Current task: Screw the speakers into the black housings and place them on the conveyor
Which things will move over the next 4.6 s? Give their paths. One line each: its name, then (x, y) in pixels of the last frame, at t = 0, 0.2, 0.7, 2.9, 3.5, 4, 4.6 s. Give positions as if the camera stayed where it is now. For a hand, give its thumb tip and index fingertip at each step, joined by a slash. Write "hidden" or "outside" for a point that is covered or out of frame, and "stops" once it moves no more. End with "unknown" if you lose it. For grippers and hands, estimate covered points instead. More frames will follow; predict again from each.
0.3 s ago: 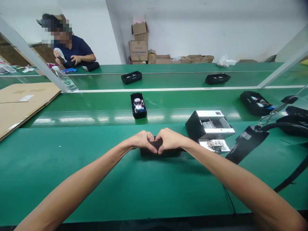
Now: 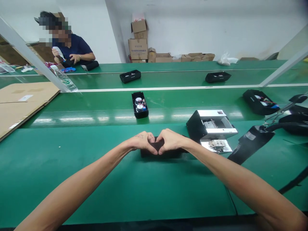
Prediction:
black speaker housing: (164, 148) (164, 147) (168, 157) (169, 149) (163, 156) stops
black electric screwdriver: (250, 144) (250, 144) (250, 144) hidden (283, 139) (245, 153) hidden
left hand: (158, 155)/(152, 147) (158, 154)/(151, 148) (154, 168)/(156, 168) (158, 163)/(163, 159) (169, 168)/(167, 163) (171, 168)/(167, 166) (173, 168)/(168, 165)
right hand: (159, 155)/(162, 150) (159, 155)/(160, 150) (230, 149)/(259, 140) unknown

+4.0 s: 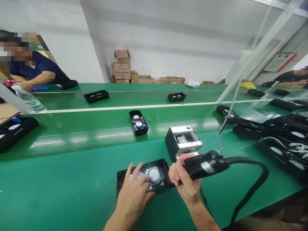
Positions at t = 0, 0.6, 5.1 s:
black speaker housing: (144, 179) (144, 179) (157, 123)
black speaker housing: (16, 132) (16, 132) (126, 180)
left hand: (152, 192)/(148, 190) (154, 191)/(150, 188) (139, 177)/(140, 172)

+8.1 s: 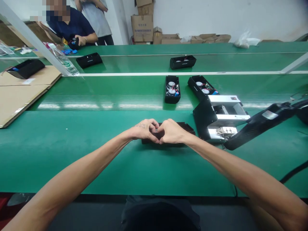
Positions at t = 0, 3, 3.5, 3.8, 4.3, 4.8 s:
black speaker housing: (167, 133) (172, 143) (170, 141) (170, 141) (170, 142) (168, 144)
black electric screwdriver: (259, 125) hidden (198, 140) (199, 140) (188, 145) (258, 153)
left hand: (160, 144)/(154, 136) (163, 155)/(164, 155) (164, 153)/(168, 152) (164, 153)/(168, 153) (165, 153)/(170, 150) (158, 152)/(160, 152)

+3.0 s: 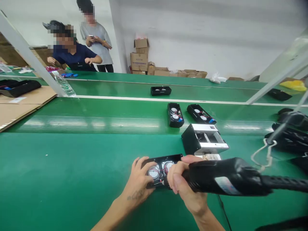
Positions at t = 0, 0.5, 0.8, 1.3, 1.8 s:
black electric screwdriver: hidden (184, 171) (184, 171) (174, 176) (240, 188)
left hand: (153, 185)/(154, 185) (155, 183)/(159, 182) (155, 183)/(159, 182) (155, 183)/(161, 179) (148, 182)/(151, 182)

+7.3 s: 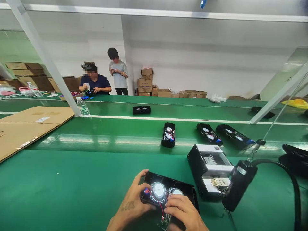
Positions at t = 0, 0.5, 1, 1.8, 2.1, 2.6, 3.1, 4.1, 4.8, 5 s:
black speaker housing: (168, 196) (172, 206) (174, 208) (169, 197) (168, 193) (168, 194) (168, 193) (168, 195) (170, 195) (172, 206)
left hand: (151, 209)/(152, 192) (151, 229)/(157, 214) (155, 230)/(161, 227) (159, 204)/(158, 186) (160, 205)/(158, 187) (160, 205)/(158, 188) (160, 205)/(155, 189) (159, 207)/(154, 193) (160, 210)/(155, 195) (155, 226)/(156, 223)
right hand: (168, 225)/(164, 215) (176, 221)/(167, 227) outside (167, 208)/(168, 196) (166, 209)/(168, 199) (163, 208)/(168, 198) (163, 207)/(167, 200) (163, 211)/(167, 203) (162, 215)/(164, 206) (183, 207)/(175, 199)

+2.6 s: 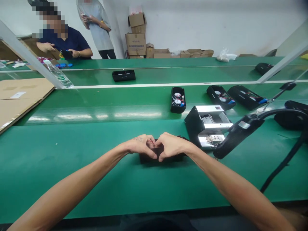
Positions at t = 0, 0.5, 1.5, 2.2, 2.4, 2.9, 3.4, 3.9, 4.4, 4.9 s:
black speaker housing: (164, 151) (164, 150) (163, 152) (165, 152) (167, 159) (165, 161) (165, 151) stops
black electric screwdriver: (238, 135) (238, 135) (238, 135) (238, 135) (238, 135) (248, 143) (278, 127) (240, 139) (227, 144) outside
left hand: (156, 159)/(154, 148) (157, 159)/(151, 148) (156, 161)/(151, 151) (157, 163)/(152, 152) (153, 173)/(153, 171) (149, 169)/(152, 172) (155, 160)/(155, 162) (156, 162)/(157, 164) (155, 162)/(156, 163) (154, 160)/(156, 163)
right hand: (159, 161)/(163, 154) (159, 161)/(163, 155) (159, 163)/(163, 157) (159, 165)/(160, 159) (177, 159)/(170, 154) (224, 140)/(229, 140) (234, 127)/(245, 125) (201, 139)/(206, 132) (194, 142)/(199, 137) outside

